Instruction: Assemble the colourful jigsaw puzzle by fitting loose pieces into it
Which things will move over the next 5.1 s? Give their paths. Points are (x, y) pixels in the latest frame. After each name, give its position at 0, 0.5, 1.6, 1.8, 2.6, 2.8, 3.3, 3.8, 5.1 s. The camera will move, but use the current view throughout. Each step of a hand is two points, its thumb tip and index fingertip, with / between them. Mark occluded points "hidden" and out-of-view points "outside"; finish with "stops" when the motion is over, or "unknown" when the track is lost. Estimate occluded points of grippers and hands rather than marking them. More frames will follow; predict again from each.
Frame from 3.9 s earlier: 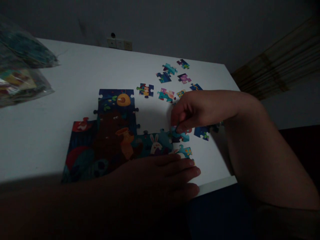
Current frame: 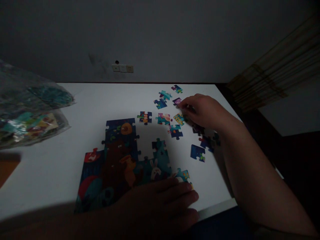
purple puzzle piece: hidden hidden hidden hidden (196, 121) (196, 120) (200, 117) (204, 112) (179, 139)
left hand: (182, 229)/(194, 217) (180, 230)/(195, 216) (182, 233)/(193, 217) (181, 233)/(195, 216) (180, 224)/(193, 215) (179, 222)/(193, 215) (179, 225)/(194, 216) (177, 224)/(193, 216) (180, 235)/(194, 218)
right hand: (182, 110)/(177, 108) (179, 122)/(175, 113) (184, 122)/(175, 114) (185, 114)/(176, 110) unknown

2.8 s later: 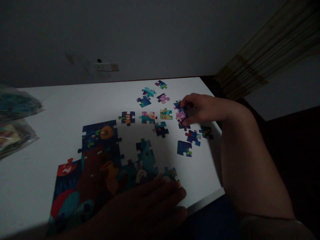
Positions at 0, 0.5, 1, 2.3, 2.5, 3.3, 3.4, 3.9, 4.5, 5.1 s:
purple puzzle piece: (181, 115) (184, 112) (187, 107) (157, 140) (165, 134) (183, 163) (182, 163) (184, 162) (196, 127) (191, 114)
pink patterned puzzle piece: (184, 124) (184, 124) (184, 124) (184, 124) (184, 124) (165, 150) (165, 149) (166, 151) (178, 117) (177, 109)
left hand: (168, 224)/(182, 214) (168, 227)/(183, 214) (166, 225)/(182, 214) (169, 237)/(184, 217) (168, 237)/(183, 215) outside/(185, 215) outside/(185, 215) outside/(185, 215) outside/(185, 216) (158, 233)/(182, 217)
right hand: (182, 124)/(179, 109) (186, 122)/(187, 115) (185, 117)/(185, 112) (162, 137)/(162, 134) (162, 129)/(165, 133) (170, 152)/(164, 147) (173, 152)/(165, 148) (174, 154)/(169, 149) (176, 124)/(188, 120) (183, 107)/(185, 109)

